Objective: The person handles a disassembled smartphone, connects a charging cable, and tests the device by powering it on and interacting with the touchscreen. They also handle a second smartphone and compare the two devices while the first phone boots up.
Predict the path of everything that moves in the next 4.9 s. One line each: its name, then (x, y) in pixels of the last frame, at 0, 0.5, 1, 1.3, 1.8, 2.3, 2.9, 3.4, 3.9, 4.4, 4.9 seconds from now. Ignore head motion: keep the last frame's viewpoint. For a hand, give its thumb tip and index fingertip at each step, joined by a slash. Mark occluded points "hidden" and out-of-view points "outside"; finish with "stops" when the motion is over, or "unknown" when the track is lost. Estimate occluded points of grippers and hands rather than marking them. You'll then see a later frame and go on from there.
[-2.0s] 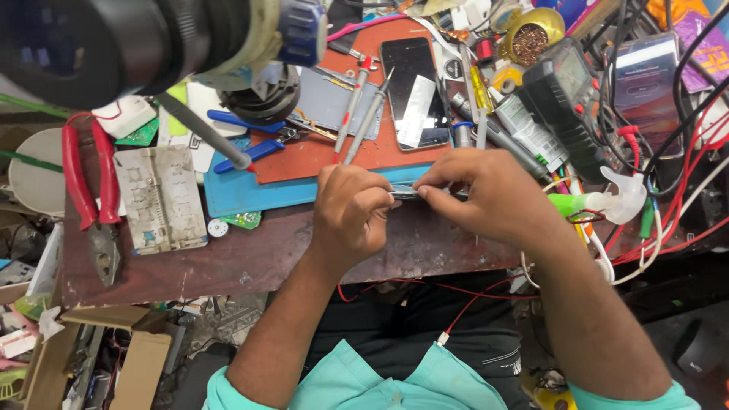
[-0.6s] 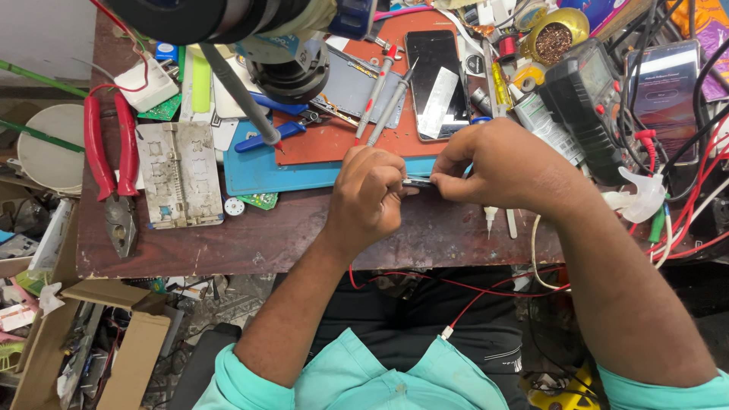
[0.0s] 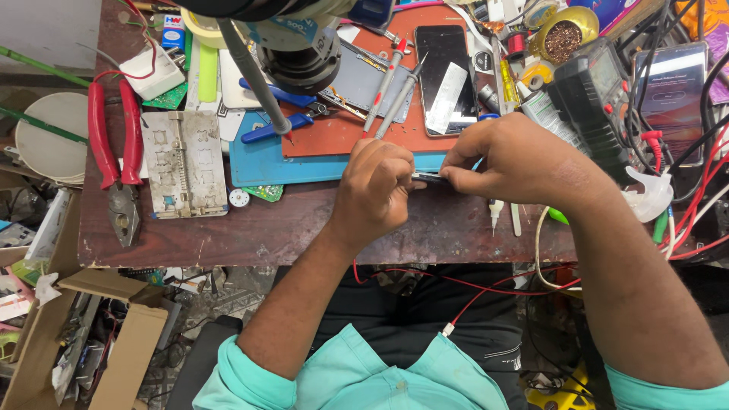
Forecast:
black Vivo smartphone: (433, 178) (454, 175) (502, 187) (625, 239) outside (594, 183) (457, 150) (438, 151) (446, 157) (453, 153) (460, 152)
left hand: (410, 173)/(402, 167) (431, 170)/(432, 166) (485, 186)/(479, 188) (605, 236)/(622, 253) (723, 226)/outside (558, 180)/(567, 188) (433, 147)/(428, 151) (421, 147)/(410, 152) (427, 154)/(417, 157) (435, 150)/(423, 156) (449, 150)/(431, 153)
right hand: (454, 178)/(451, 169) (479, 179)/(474, 169) (519, 195)/(517, 185) (641, 247)/(630, 229) outside (617, 185)/(607, 178) (477, 154)/(473, 149) (460, 155)/(456, 150) (468, 159)/(464, 155) (473, 155)/(469, 150) (479, 153)/(476, 148)

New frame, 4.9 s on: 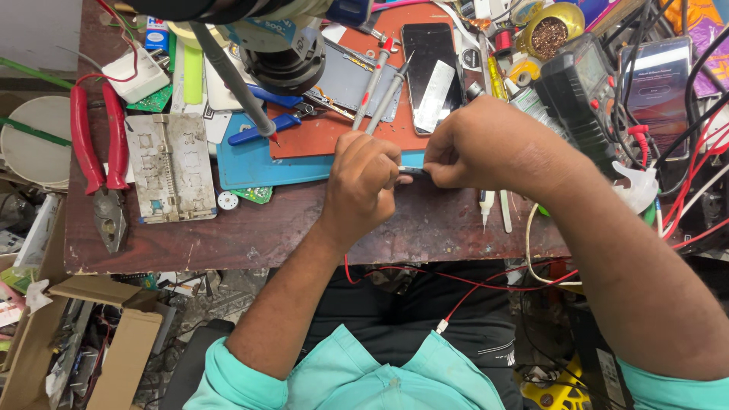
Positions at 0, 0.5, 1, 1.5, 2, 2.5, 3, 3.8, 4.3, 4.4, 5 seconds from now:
black Vivo smartphone: (420, 172) (425, 161) (432, 161) (435, 165) (433, 164) (435, 165) (424, 170) (434, 148) (439, 153) (437, 156) (435, 165)
left hand: (408, 170)/(386, 176) (406, 157)/(384, 157) (413, 152)/(396, 146) (419, 150)/(404, 148) (418, 152)/(404, 146) (403, 152)/(406, 142) (387, 155)/(396, 139) (399, 175)/(408, 146) (413, 163)/(405, 156) (406, 155)/(401, 151) (407, 152)/(404, 152)
right hand: (441, 172)/(438, 167) (496, 114)/(499, 101) (482, 153)/(490, 122) (489, 152)/(492, 131) (509, 153)/(510, 140) (498, 171)/(506, 138) (437, 197)/(463, 126) (445, 168)/(432, 149) (471, 164)/(442, 138) (464, 174)/(440, 143) (433, 224)/(440, 153)

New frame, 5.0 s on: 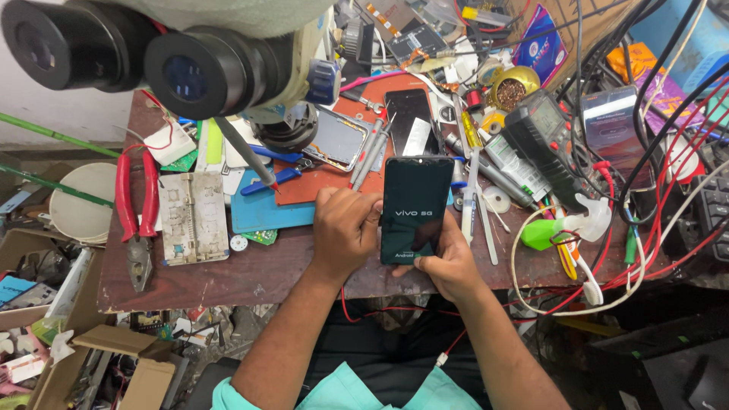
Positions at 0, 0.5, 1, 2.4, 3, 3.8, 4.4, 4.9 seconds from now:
left hand: (383, 201)/(383, 201) (381, 216)/(376, 218) (382, 216)/(377, 217) (382, 214)/(373, 218) (378, 215)/(373, 218) (379, 213)/(371, 218) (385, 212)/(382, 212) (389, 213)/(387, 208)
right hand: (416, 262)/(419, 201) (415, 256)/(420, 198) (412, 256)/(423, 197) (409, 254)/(417, 200) (409, 255)/(417, 202) (404, 253)/(415, 199) (414, 223)/(409, 216) (403, 233)/(408, 218)

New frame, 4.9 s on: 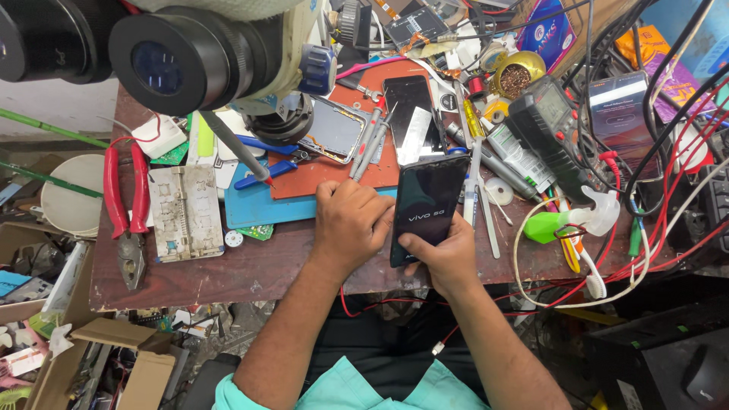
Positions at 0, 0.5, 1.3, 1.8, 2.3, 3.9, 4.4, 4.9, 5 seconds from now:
black Vivo smartphone: (427, 212) (419, 198) stops
left hand: (394, 211)/(391, 205) (385, 212)/(381, 213) (385, 211)/(377, 214) (385, 211)/(376, 215) (384, 208)/(379, 210) unknown
right hand: (408, 231)/(413, 214) (455, 204)/(414, 199) (424, 218)/(412, 203) stops

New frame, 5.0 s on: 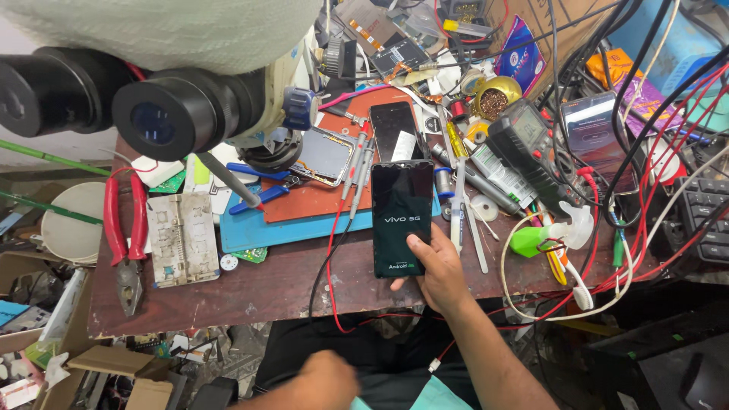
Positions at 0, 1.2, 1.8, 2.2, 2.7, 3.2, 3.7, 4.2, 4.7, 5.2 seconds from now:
black Vivo smartphone: (402, 219) (407, 189) (391, 181) (390, 183) (392, 185) (390, 185) (386, 186) (390, 185) stops
left hand: (353, 400)/(347, 395) (345, 192)/(364, 173) (362, 197)/(383, 182) (355, 188)/(382, 180) (363, 189)/(381, 187) (364, 190)/(381, 192) (365, 184)/(373, 171) (363, 185)/(375, 175) (364, 186)/(383, 177) (365, 186)/(383, 185)
right hand: (412, 238)/(399, 222) (416, 210)/(405, 192) (399, 198)/(389, 181) (401, 201)/(391, 182) (402, 202)/(393, 185) (401, 201)/(392, 185) (396, 197)/(389, 183) (400, 203)/(394, 183) stops

